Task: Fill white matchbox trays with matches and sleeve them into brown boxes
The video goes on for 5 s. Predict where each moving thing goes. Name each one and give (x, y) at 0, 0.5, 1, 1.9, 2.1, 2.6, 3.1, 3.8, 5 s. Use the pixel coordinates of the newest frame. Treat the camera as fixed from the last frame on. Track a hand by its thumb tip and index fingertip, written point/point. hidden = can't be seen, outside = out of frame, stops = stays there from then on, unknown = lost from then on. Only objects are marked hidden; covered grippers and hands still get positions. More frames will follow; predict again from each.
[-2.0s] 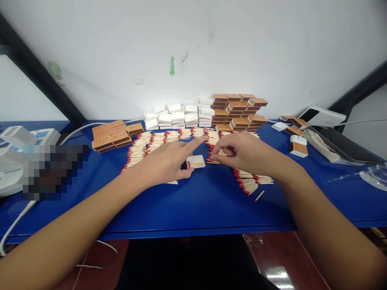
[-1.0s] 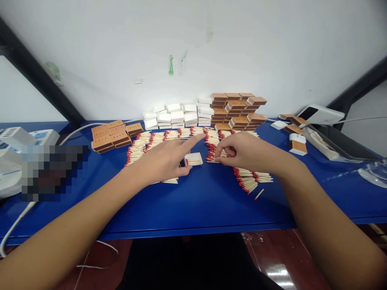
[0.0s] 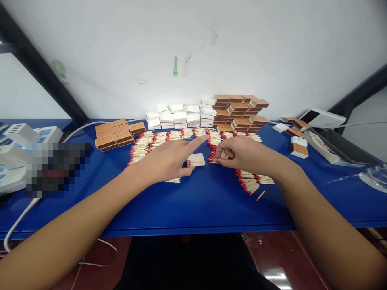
red-tipped match: (214, 162) (215, 163) (216, 160) (199, 162) hidden hidden hidden hidden hidden
right hand: (219, 160)/(220, 163) (220, 160)/(220, 162) (218, 158)/(224, 161) (204, 161)/(203, 162) (214, 158)/(215, 162) (218, 164)/(220, 168) (216, 163)/(218, 166) (220, 166)/(222, 168) (214, 165)/(215, 167)

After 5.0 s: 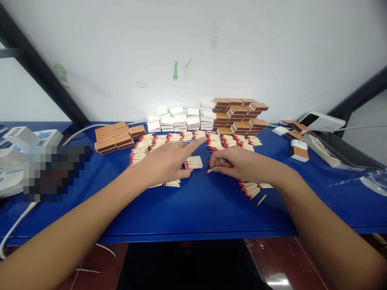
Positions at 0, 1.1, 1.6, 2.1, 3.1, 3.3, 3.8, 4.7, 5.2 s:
red-tipped match: (211, 170) (204, 165) (200, 165) hidden hidden hidden hidden hidden hidden
right hand: (214, 169)/(214, 171) (209, 164)/(209, 164) (202, 163)/(203, 165) (218, 163)/(216, 167) (220, 165)/(215, 170) (217, 167)/(215, 171) (223, 168)/(224, 172) (218, 168)/(218, 171) (210, 161)/(214, 165)

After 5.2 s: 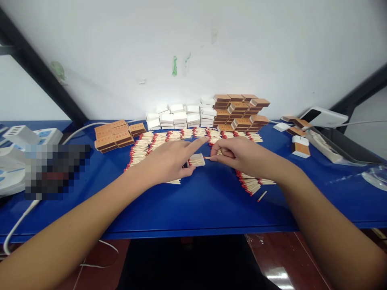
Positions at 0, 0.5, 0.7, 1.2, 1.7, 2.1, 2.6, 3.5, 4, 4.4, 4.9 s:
red-tipped match: hidden hidden (216, 163) (215, 165) (214, 166) (213, 164) (201, 161) hidden hidden hidden hidden
red-tipped match: hidden hidden (218, 177) (218, 177) (218, 177) (218, 177) (218, 177) (218, 177) (215, 177) (211, 168) (205, 182)
right hand: (210, 158)/(214, 162) (220, 155)/(221, 160) (221, 162)/(219, 166) (223, 162)/(223, 165) (220, 166)/(218, 169) (216, 163)/(219, 167) (206, 160)/(207, 163) (218, 166)/(221, 169) (215, 179)/(221, 179) (213, 170)/(216, 171) (203, 162)/(213, 167)

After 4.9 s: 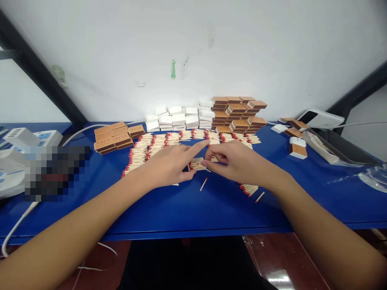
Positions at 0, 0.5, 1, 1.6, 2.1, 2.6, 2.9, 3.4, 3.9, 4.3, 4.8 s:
red-tipped match: (204, 184) (205, 182) (198, 161) (205, 168) (207, 178) (200, 163) (199, 165) hidden hidden hidden hidden
right hand: (202, 163)/(211, 168) (207, 184)/(213, 185) (202, 160)/(205, 162) (205, 167)/(214, 168) (209, 171)/(210, 171) (204, 163)/(206, 166) (203, 162)/(205, 165) (205, 157)/(211, 161) (218, 162)/(218, 165) stops

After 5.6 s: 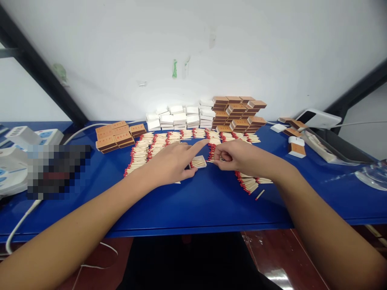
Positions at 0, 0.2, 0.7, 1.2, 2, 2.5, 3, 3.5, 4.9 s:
right hand: (218, 164)/(221, 166) (215, 163)/(220, 165) (209, 160)/(219, 167) (212, 163)/(216, 165) (218, 164)/(223, 167) (211, 163)/(216, 164) (211, 163)/(217, 165) (211, 160)/(216, 164) (212, 158)/(217, 162)

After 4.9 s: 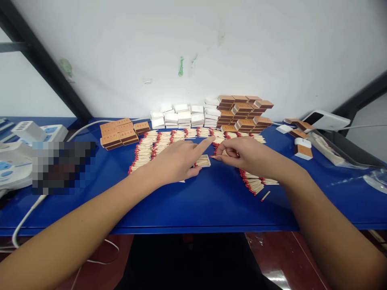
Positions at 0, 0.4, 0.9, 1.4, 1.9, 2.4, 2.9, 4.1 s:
red-tipped match: (216, 157) (205, 161) hidden hidden hidden hidden hidden hidden
right hand: (216, 157)/(222, 162) (208, 157)/(210, 160) (225, 160)/(224, 164) (218, 159)/(221, 163) (218, 156)/(219, 160) (223, 159)/(221, 163) (221, 161)/(218, 164) (217, 154)/(221, 159)

